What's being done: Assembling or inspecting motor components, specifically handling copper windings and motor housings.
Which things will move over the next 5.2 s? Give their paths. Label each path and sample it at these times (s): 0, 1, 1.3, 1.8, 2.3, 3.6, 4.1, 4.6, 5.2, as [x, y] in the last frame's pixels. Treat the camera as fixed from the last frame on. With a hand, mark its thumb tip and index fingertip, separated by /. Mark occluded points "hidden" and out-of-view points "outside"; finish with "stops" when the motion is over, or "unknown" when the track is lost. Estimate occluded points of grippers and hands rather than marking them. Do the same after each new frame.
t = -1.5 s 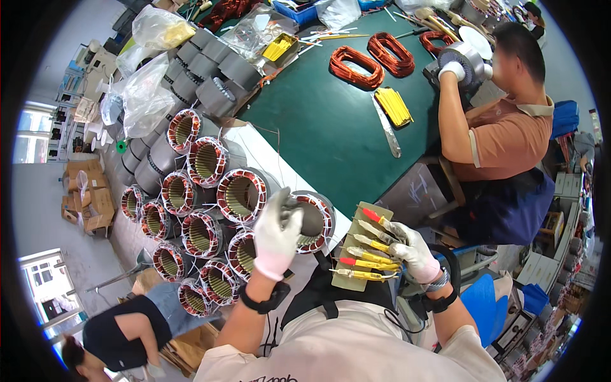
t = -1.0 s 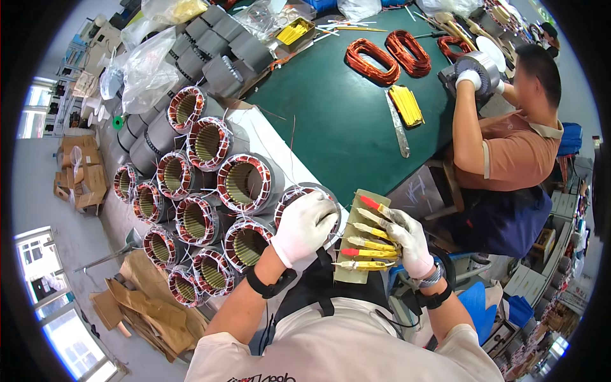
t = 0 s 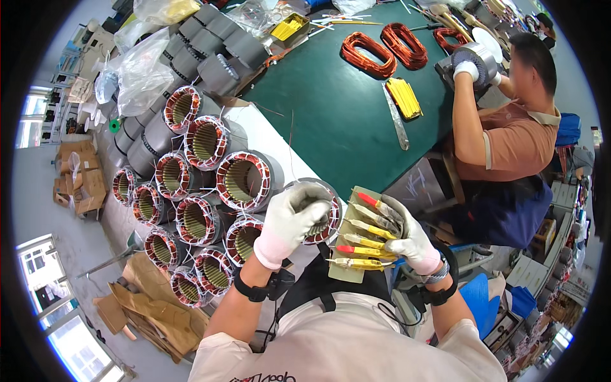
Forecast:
left hand: [322, 201]/[326, 195] [327, 196]/[332, 191] [331, 201]/[335, 191] [333, 265]/[333, 237] [331, 273]/[329, 253] [340, 280]/[347, 271] [291, 157]/[306, 161] [332, 229]/[331, 221] [329, 253]/[327, 258]

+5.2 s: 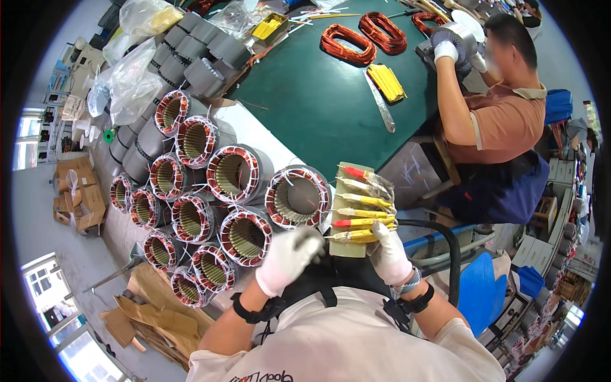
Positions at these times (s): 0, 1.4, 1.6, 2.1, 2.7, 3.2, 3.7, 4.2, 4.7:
left hand: [321, 237]/[320, 243] [362, 242]/[366, 245] [356, 241]/[361, 247] [347, 235]/[356, 231] [349, 231]/[358, 227] [351, 229]/[357, 222] [352, 230]/[358, 224] [354, 231]/[362, 226] [355, 237]/[361, 236]
right hand: [376, 222]/[368, 205] [325, 281]/[332, 270] [335, 287]/[342, 278] [372, 317]/[378, 318] [386, 323]/[394, 324] [349, 312]/[354, 307] [351, 310]/[355, 305] [384, 328]/[386, 326] [383, 320]/[382, 316]

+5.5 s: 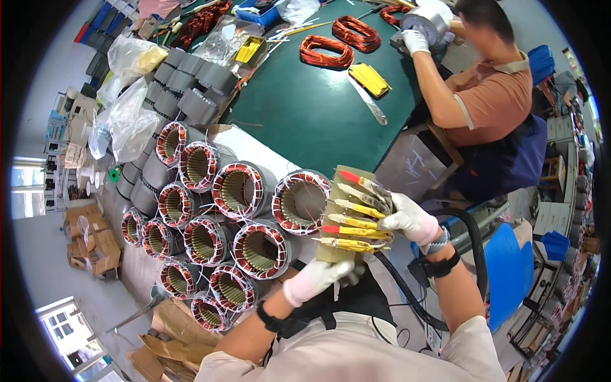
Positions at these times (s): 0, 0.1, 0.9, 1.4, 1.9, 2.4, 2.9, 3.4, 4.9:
test board with red and yellow clips: [353, 216] [358, 214] [358, 215] [355, 217] [359, 220] [361, 218] [361, 214] [358, 204] [367, 210]
left hand: [350, 262]/[358, 258] [324, 267]/[327, 265] [318, 211]/[319, 203] [318, 232]/[320, 216] [327, 219]/[335, 201] [309, 229]/[310, 215] [350, 253]/[354, 255] [342, 236]/[348, 215] [357, 239]/[363, 226]
right hand: [381, 224]/[359, 197] [382, 224]/[362, 197] [378, 224]/[366, 198] [378, 219]/[367, 200] [382, 217]/[370, 201] [384, 215]/[371, 200] [389, 217]/[387, 197] [391, 308]/[389, 307] [393, 315]/[394, 313]

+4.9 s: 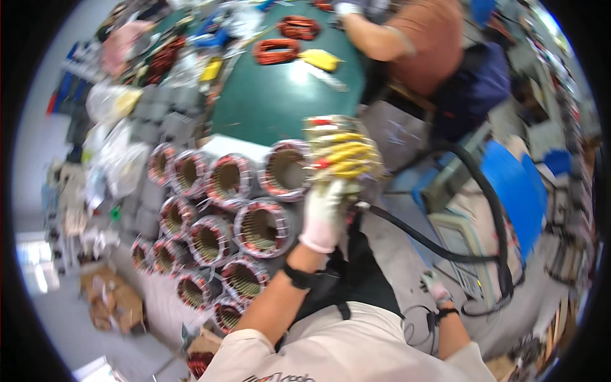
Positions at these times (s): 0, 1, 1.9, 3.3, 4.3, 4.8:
left hand: [341, 179]/[344, 169] [351, 186]/[354, 178] [356, 190]/[358, 179] stops
right hand: [419, 274]/[419, 273] [412, 258]/[411, 255] stops

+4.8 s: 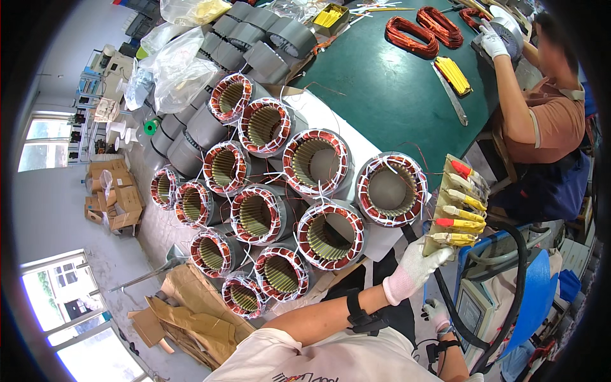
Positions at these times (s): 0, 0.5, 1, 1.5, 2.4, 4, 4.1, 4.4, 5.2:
test board with red and yellow clips: [457, 204] [458, 204] [452, 209] [452, 210] [455, 206] [461, 190] stops
left hand: [447, 251]/[452, 238] [448, 251]/[452, 238] [437, 241]/[441, 229] [438, 236]/[441, 216] [445, 245]/[450, 231] [414, 243]/[409, 235] [410, 242]/[402, 235] [367, 236]/[341, 208] [420, 237]/[416, 233]
right hand: [425, 306]/[425, 302] [424, 306]/[425, 301] [406, 309]/[408, 306] [402, 315]/[404, 312] [481, 243]/[488, 226] [486, 183]/[466, 174] [486, 182]/[464, 174] [485, 185]/[465, 176] [487, 185]/[469, 177]

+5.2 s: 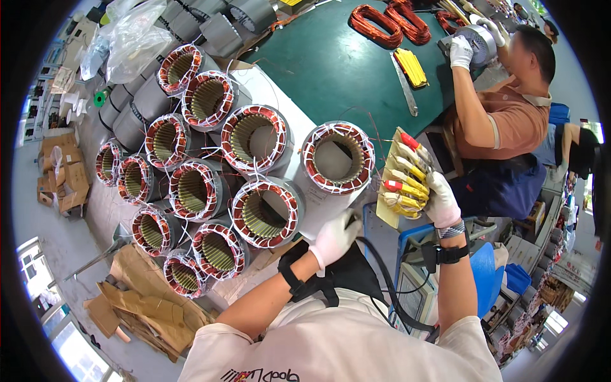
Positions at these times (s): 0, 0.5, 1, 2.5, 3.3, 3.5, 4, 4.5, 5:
test board with red and yellow clips: [405, 179] [405, 179] [404, 177] [395, 172] [388, 163] [385, 162] [390, 168] [408, 188] [404, 179]
black test cable with probe: [384, 272] [373, 265] [371, 257] [395, 291] [394, 282] [412, 273] [401, 276] stops
left hand: [358, 220]/[354, 215] [344, 206]/[347, 213] [351, 219]/[340, 210] [379, 192]/[385, 183] [371, 182]/[378, 179] [369, 182]/[377, 177] [375, 190]/[381, 184] [392, 213]/[397, 201] [391, 211]/[397, 204]
right hand: [431, 175]/[413, 165] [432, 174]/[413, 165] [430, 174]/[412, 164] [386, 312]/[388, 311] [401, 287]/[392, 284] [420, 275]/[408, 271] [363, 273]/[361, 281] [359, 300]/[357, 303] [367, 313]/[370, 312]

